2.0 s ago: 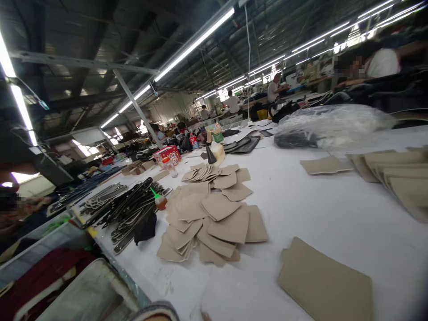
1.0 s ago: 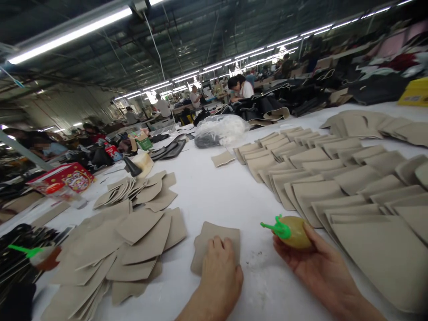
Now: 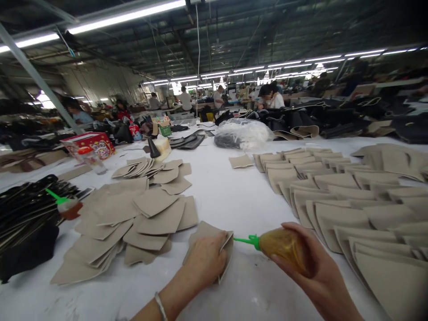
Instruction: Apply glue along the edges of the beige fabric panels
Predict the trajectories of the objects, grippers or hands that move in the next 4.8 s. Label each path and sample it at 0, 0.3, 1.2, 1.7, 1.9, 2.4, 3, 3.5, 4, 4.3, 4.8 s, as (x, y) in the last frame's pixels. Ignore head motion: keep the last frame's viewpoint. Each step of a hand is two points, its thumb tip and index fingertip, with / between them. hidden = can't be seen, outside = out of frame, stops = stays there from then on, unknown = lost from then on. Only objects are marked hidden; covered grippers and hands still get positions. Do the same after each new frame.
amber glue bottle with green nozzle: (281, 247) (271, 248) (274, 250) (277, 255) (277, 249) (278, 250) (280, 269) (281, 279) (280, 281) (281, 285) (282, 275)
left hand: (221, 251)/(231, 236) (223, 249)/(232, 241) (225, 250)/(235, 239) (226, 251)/(235, 240) (227, 252)/(235, 240) (227, 254)/(235, 241) (225, 254)/(232, 238) (227, 255)/(230, 239) stops
right hand: (277, 253)/(285, 229) (264, 255)/(270, 231) (267, 257)/(273, 233) (269, 259)/(274, 236) (269, 254)/(276, 233) (273, 256)/(277, 234) (277, 270)/(279, 246) (278, 286)/(279, 257) stops

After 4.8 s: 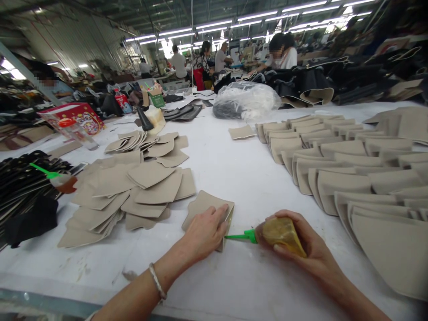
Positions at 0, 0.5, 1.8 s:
amber glue bottle with green nozzle: (278, 235) (276, 239) (282, 219)
right hand: (276, 244)/(278, 219) (275, 244)/(276, 219) (283, 219)/(281, 203)

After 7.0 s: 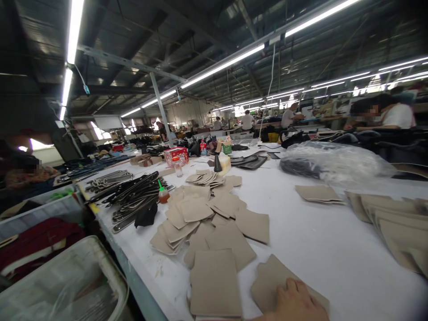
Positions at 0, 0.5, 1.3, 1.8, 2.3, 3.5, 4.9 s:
beige fabric panel: (288, 290) (285, 286) (285, 299) (283, 298) (283, 297) (285, 301) (285, 302)
left hand: outside/(324, 307) (306, 312)/(307, 301) (312, 313)/(330, 316) (310, 309)/(330, 314) (310, 312)/(327, 312) (314, 316)/outside (316, 318)/(323, 308)

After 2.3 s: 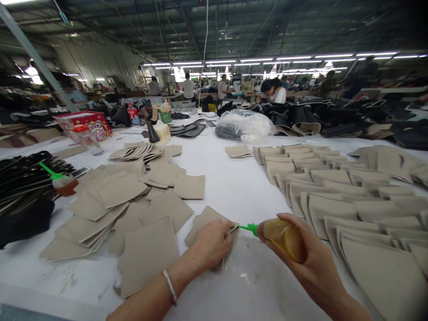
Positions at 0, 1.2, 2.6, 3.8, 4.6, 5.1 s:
amber glue bottle with green nozzle: (280, 237) (282, 246) (279, 270) (285, 247) (287, 247) (282, 269)
right hand: (270, 241)/(278, 220) (274, 245)/(282, 225) (278, 271)/(281, 245) (281, 257)/(285, 234) (283, 252)/(288, 231) (280, 269)/(284, 245)

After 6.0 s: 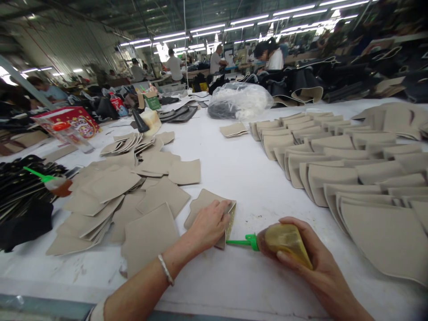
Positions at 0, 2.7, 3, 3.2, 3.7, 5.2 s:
amber glue bottle with green nozzle: (282, 244) hidden (317, 188) (314, 188) (305, 191) (300, 213)
beige fabric panel: (210, 217) (233, 129) stops
beige fabric panel: (185, 172) (191, 170) (210, 186) (221, 195) (217, 196) (228, 210)
left hand: (226, 214)/(233, 204) (202, 177)/(196, 170) (217, 201)/(220, 197) (224, 221)/(227, 210) (221, 215)/(223, 208) (241, 212)/(250, 200)

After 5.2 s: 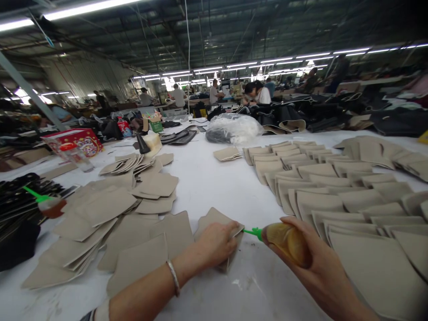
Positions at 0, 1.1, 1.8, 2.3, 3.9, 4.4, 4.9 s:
amber glue bottle with green nozzle: (285, 242) (289, 246) (287, 259) (286, 264) (288, 256) (291, 251) (290, 261)
right hand: (275, 243)/(281, 222) (280, 244)/(287, 225) (281, 260)/(285, 238) (282, 269)/(286, 246) (285, 258)/(290, 237) (288, 254)/(294, 235) (287, 260)/(292, 238)

